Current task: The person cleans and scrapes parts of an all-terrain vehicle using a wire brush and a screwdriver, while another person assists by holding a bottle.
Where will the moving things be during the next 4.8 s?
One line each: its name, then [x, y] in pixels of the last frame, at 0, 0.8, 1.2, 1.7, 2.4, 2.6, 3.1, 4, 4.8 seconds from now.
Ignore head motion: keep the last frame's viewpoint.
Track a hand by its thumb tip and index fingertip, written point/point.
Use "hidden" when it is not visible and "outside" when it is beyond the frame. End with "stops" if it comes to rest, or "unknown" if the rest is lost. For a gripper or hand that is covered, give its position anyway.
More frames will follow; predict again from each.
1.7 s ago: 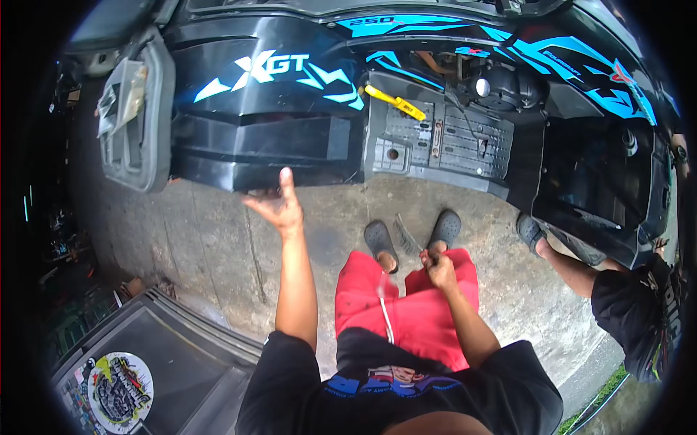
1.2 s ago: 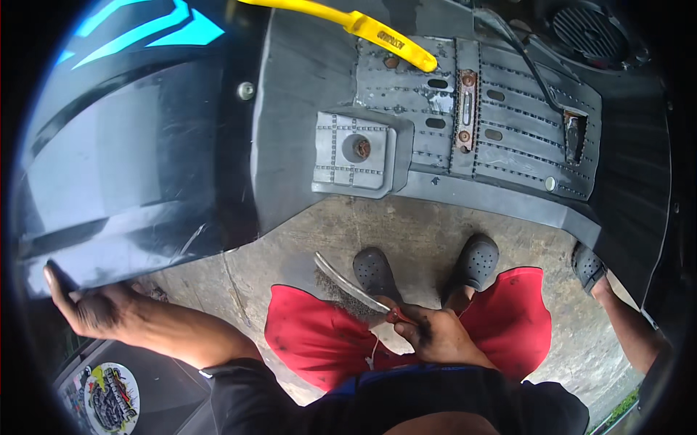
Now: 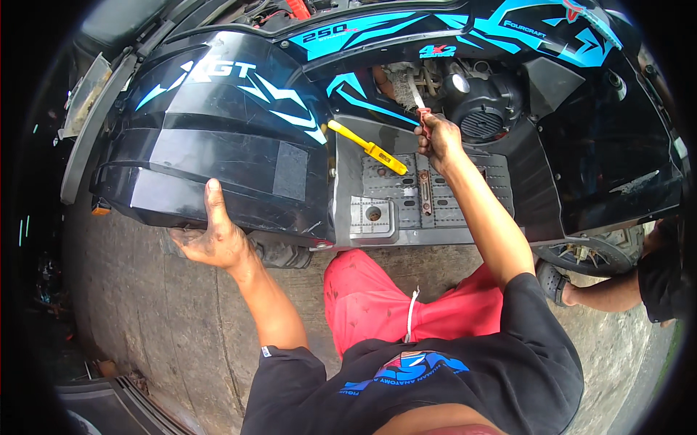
wire brush with red handle: [417, 101] [394, 77] [395, 91] [390, 88] [423, 125] [429, 127] [401, 109] [422, 112] [416, 113]
left hand: [212, 177]/[180, 188] [200, 192]/[175, 192] [192, 196]/[167, 195] [194, 197]/[169, 196] [203, 190]/[174, 191] [202, 190]/[175, 191] [198, 197]/[171, 197] [180, 183]/[174, 181] [205, 199]/[169, 198]
right hand: [424, 115]/[415, 116] [397, 86]/[390, 92] [395, 96]/[387, 102] [392, 97]/[383, 105] [433, 147]/[426, 144] [438, 151]/[437, 143] [415, 127]/[418, 121] [429, 139]/[435, 128] [425, 120]/[432, 109]

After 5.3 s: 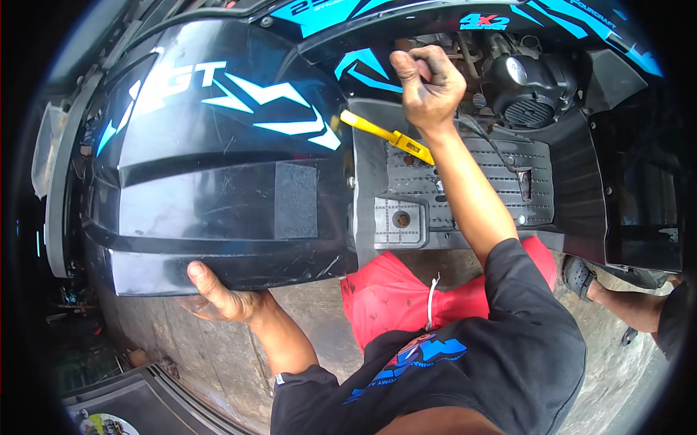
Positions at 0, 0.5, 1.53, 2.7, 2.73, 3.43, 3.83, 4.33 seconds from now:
wire brush with red handle: [419, 67] hidden hidden hidden hidden hidden [483, 114] [517, 194]
left hand: [189, 266]/[164, 250] [170, 276]/[155, 243] [169, 273]/[157, 239] [173, 269]/[161, 241] [171, 269]/[159, 241] [176, 271]/[159, 247] [186, 262]/[161, 248] [199, 249]/[166, 242]
right hand: [388, 58]/[404, 61] [392, 47]/[403, 74] [368, 28]/[379, 57] [364, 37]/[378, 64] [365, 39]/[378, 66] [412, 50]/[435, 80] [484, 122]/[481, 98] [570, 214]/[579, 210]

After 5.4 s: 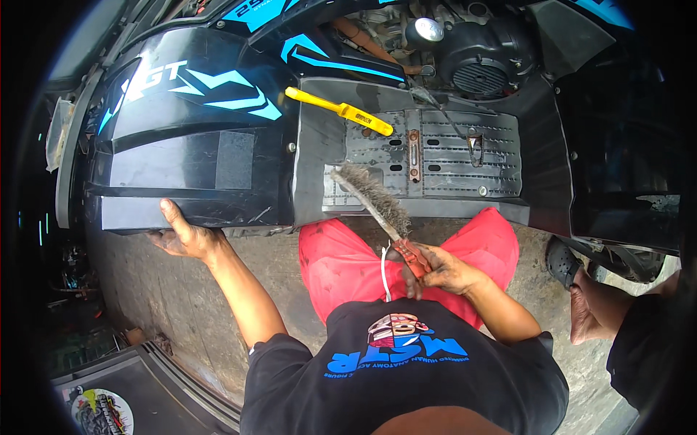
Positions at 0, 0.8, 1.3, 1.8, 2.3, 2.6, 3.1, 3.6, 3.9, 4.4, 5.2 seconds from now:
wire brush with red handle: [387, 221] [394, 49] [372, 53] [362, 52] [354, 44] [350, 49] [347, 38] [415, 93] [403, 104] [394, 114] [366, 122]
left hand: [164, 199]/[148, 204] [170, 200]/[149, 200] [153, 218]/[145, 203] [157, 215]/[146, 202] [160, 210]/[149, 202] [159, 213]/[150, 203] [158, 211]/[145, 203] [161, 208]/[147, 205] [159, 201]/[137, 227] [418, 65]/[379, 32] [432, 42]/[408, 18]
right hand: [422, 279]/[404, 257] [407, 61]/[420, 64] [384, 60]/[394, 59] [379, 63]/[391, 61] [368, 59]/[385, 56] [363, 58]/[378, 56] [360, 50]/[376, 53] [423, 119]/[431, 126] [410, 136]/[422, 136] [401, 138]/[413, 138] [381, 145]/[391, 144]

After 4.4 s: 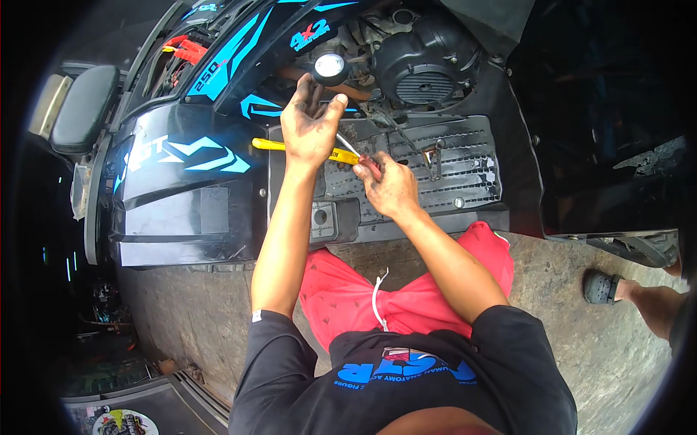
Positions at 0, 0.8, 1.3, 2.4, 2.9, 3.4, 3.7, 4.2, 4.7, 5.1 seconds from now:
wire brush with red handle: [348, 147] [326, 160] [331, 139] [334, 101] [322, 95] [318, 98] [317, 96] [318, 95] [328, 93] [336, 106]
left hand: [343, 99]/[307, 77] [354, 71]/[328, 55] [204, 27]/[192, 22] unknown
right hand: [357, 169]/[374, 165] [342, 179]/[355, 175] [353, 173]/[359, 159] [341, 123]/[347, 118] [322, 119]/[332, 108] [322, 115]/[324, 117] [320, 113]/[322, 113] [321, 110]/[323, 111] [329, 112]/[330, 113] [346, 130]/[352, 113]

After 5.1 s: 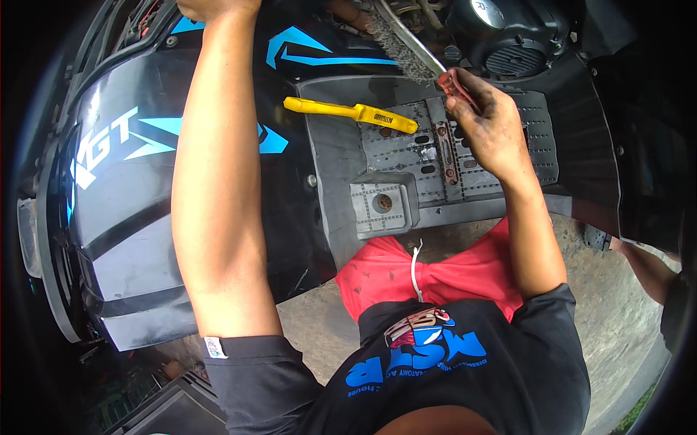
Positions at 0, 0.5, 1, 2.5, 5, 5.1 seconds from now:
wire brush with red handle: [425, 60] [422, 48] [372, 22] hidden [371, 27] [366, 28]
right hand: [446, 96]/[443, 73] [439, 73]/[441, 57] [410, 45]/[415, 29] [283, 34]/[304, 38] outside outside/[379, 4]

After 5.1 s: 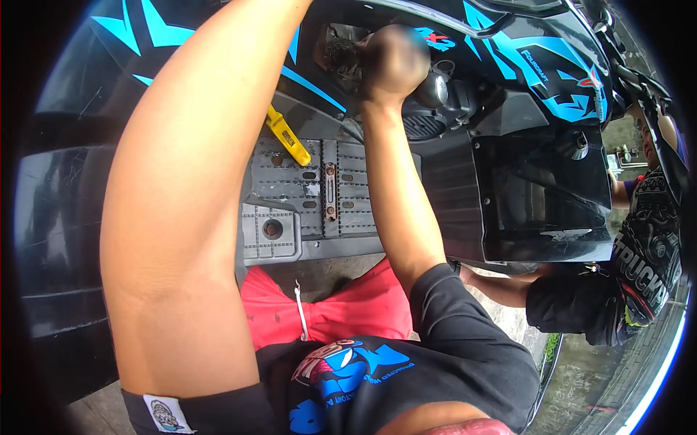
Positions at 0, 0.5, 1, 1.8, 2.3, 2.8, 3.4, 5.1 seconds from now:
wire brush with red handle: [346, 57] [335, 63] [330, 41] [357, 64] [366, 54] [366, 45] [420, 74] [390, 225]
right hand: [391, 30]/[371, 45] [373, 48]/[355, 72] [348, 36]/[327, 60] [381, 77]/[371, 86] [396, 70]/[379, 68] [419, 45]/[388, 38] [412, 88]/[435, 82] [384, 268]/[393, 264]

